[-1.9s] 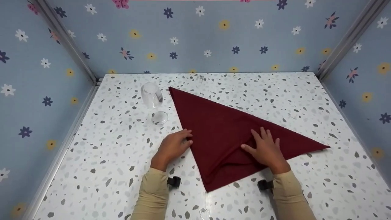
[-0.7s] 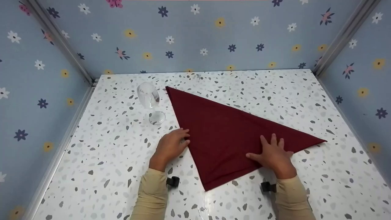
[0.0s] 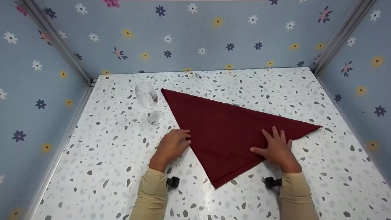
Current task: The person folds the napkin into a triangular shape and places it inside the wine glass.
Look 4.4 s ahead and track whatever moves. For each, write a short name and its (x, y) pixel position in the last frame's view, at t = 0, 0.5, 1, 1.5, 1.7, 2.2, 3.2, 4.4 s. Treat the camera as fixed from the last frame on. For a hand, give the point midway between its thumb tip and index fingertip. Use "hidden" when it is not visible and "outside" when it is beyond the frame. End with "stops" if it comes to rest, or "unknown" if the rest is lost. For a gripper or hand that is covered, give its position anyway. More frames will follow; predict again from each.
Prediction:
dark red cloth napkin: (233, 134) (232, 134) (233, 133) (234, 129) (234, 130) (234, 129) (241, 124) (242, 118)
left hand: (186, 136) (186, 137) (186, 138) (189, 137) (190, 137) (193, 140) (204, 141) (211, 141)

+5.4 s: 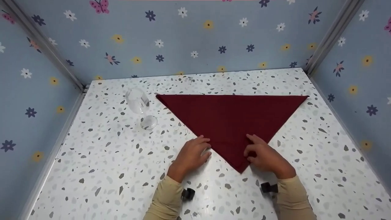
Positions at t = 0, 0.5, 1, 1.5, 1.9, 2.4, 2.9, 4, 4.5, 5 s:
right hand: (243, 155) (245, 161) (240, 159) (238, 152) (235, 152) (232, 155) (231, 153) (241, 147) (241, 142) (246, 139)

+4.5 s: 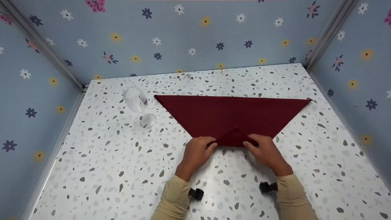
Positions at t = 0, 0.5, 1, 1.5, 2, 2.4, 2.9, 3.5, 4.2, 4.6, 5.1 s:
right hand: (240, 139) (244, 135) (241, 137) (239, 139) (240, 141) (239, 144) (242, 144) (242, 141) (245, 137) stops

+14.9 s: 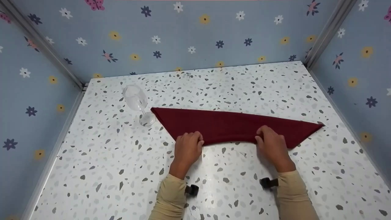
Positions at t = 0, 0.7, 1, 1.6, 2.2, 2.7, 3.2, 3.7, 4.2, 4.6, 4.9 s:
left hand: (198, 138) (197, 136) (196, 135) (194, 135) (194, 135) (193, 134) (191, 134) stops

